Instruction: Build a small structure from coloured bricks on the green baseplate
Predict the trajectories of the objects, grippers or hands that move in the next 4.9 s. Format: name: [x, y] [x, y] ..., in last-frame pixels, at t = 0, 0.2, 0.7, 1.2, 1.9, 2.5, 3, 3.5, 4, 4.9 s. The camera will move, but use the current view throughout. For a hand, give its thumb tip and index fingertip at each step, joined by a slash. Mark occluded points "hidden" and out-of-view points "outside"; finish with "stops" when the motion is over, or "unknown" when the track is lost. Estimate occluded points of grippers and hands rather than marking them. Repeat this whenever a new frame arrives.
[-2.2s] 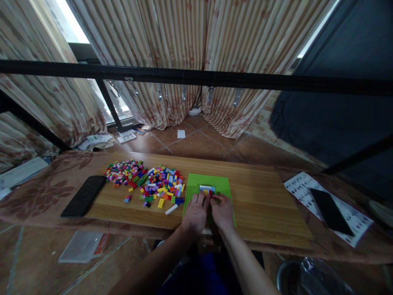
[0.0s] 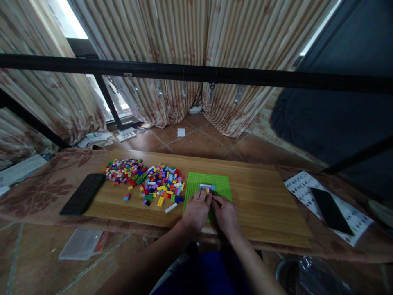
dark blue brick: [179, 199] [179, 199] [179, 199] [178, 200] [199, 229] [206, 228] [200, 230] [215, 194] [214, 193] [212, 189]
left hand: [206, 204]/[211, 194] [205, 205]/[211, 194] [182, 216]/[187, 204] [162, 213]/[163, 207] [195, 232]/[200, 223] [208, 235]/[210, 230] [195, 229]/[197, 225] [186, 214]/[188, 206] [200, 210]/[205, 200] [209, 208]/[214, 197]
right hand: [213, 200]/[209, 197] [213, 200]/[209, 197] [220, 212]/[216, 209] [182, 205]/[175, 199] [203, 228]/[197, 226] [208, 235]/[204, 224] [202, 238]/[198, 225] [215, 198]/[215, 189] [218, 195]/[216, 188] [214, 194]/[214, 188]

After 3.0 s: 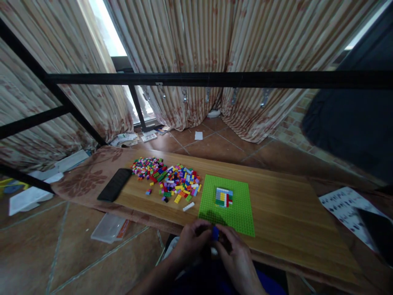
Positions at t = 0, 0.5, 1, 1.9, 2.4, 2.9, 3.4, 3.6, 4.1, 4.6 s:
dark blue brick: [216, 234] [233, 200] [232, 198] [230, 195] [231, 194] [231, 200] stops
left hand: [211, 231]/[213, 228] [202, 215]/[205, 208] [217, 214]/[222, 204] [226, 213]/[232, 203] [225, 212]/[232, 205] [180, 213]/[186, 203] [172, 211]/[174, 202] [172, 212]/[174, 202] [160, 212]/[163, 201] [151, 204]/[150, 195]
right hand: [218, 242]/[214, 228] [233, 204]/[233, 195] [237, 201]/[234, 194] [232, 199]/[231, 194] [230, 199]/[232, 195] [240, 207]/[238, 205] [203, 231]/[198, 229] [199, 227]/[194, 225] [189, 226]/[183, 225] [189, 225]/[184, 225]

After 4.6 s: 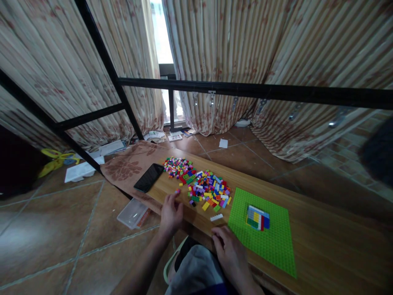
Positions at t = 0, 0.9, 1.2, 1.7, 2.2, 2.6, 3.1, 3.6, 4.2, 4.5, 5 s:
small lilac brick: hidden hidden hidden hidden hidden hidden hidden [239, 208] [271, 248] [287, 232] [280, 228]
left hand: [180, 203]/[180, 194] [182, 188]/[183, 179] [191, 188]/[190, 180] [192, 178]/[192, 170] [196, 183]/[198, 178] [205, 180]/[209, 175] [230, 190]/[231, 192] [229, 205]/[231, 207] [258, 243]/[259, 235] [250, 230]/[253, 221] [261, 243]/[268, 232]
right hand: [217, 236]/[211, 234] [215, 219]/[210, 213] [215, 220]/[210, 213] [214, 219]/[210, 213] [215, 218]/[211, 213] [215, 219]/[210, 213] [215, 217]/[210, 213] [232, 223]/[224, 217] [261, 252]/[255, 245] [278, 235]/[273, 230] [271, 232]/[267, 223]

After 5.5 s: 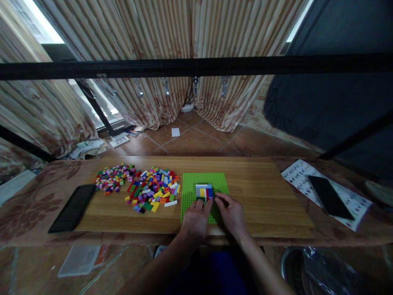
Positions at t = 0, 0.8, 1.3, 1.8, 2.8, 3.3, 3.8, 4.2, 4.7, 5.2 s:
long white brick: [171, 203] [171, 203] [171, 203] [171, 203] [171, 203] [171, 208] [181, 223] [184, 220] [166, 214] [165, 215]
left hand: [205, 216]/[211, 200] [204, 217]/[210, 201] [186, 217]/[188, 202] [193, 216]/[195, 204] [162, 224]/[166, 214] [162, 221]/[165, 212] [172, 225]/[176, 220] [175, 223]/[180, 220] [159, 217]/[164, 211] [160, 220]/[164, 212]
right hand: [217, 199]/[214, 195] [212, 196]/[212, 196] [232, 198]/[230, 196] [226, 195]/[224, 188] [181, 201]/[179, 193] [173, 211]/[173, 212] [184, 229]/[180, 222] [194, 227]/[188, 223] [187, 219]/[182, 215] [176, 202]/[165, 199]

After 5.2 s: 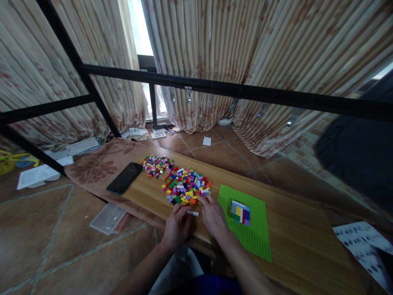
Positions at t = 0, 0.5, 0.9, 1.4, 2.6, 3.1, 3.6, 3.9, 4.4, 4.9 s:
white, yellow and blue brick cluster: hidden hidden hidden hidden hidden hidden [180, 186] [198, 203] [198, 212] [198, 212]
left hand: [190, 216]/[194, 210] [190, 216]/[194, 211] [190, 212]/[193, 207] [173, 183]/[174, 180] [179, 175]/[182, 175] [180, 178]/[182, 176] [190, 186]/[192, 182] [200, 204]/[202, 201] [202, 215]/[200, 210] [202, 216]/[199, 211]
right hand: [205, 206]/[196, 199] [203, 209]/[201, 208] [206, 211]/[204, 203] [207, 211]/[203, 206] [207, 210]/[203, 207] [207, 209]/[203, 207] [210, 207]/[206, 203] [203, 202]/[200, 197] [202, 209]/[199, 207] [204, 207]/[198, 208]

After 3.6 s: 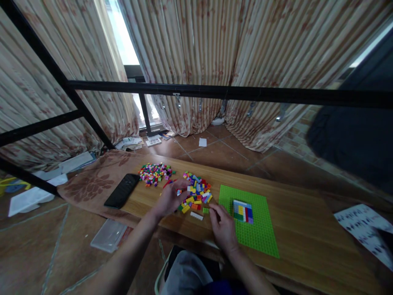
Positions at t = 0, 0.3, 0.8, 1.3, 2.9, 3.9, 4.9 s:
white, yellow and blue brick cluster: [180, 193] [200, 209] [200, 217] [201, 217] [202, 219] [205, 217] [203, 214]
left hand: [189, 192]/[192, 187] [202, 210]/[203, 206] [205, 221]/[203, 215] [205, 221]/[202, 216] [207, 221]/[205, 219] unknown
right hand: [212, 211]/[208, 206] [204, 207]/[200, 202] [205, 214]/[201, 212] [206, 212]/[200, 213] [205, 211]/[201, 219] [213, 204]/[205, 210] [208, 206]/[205, 209]

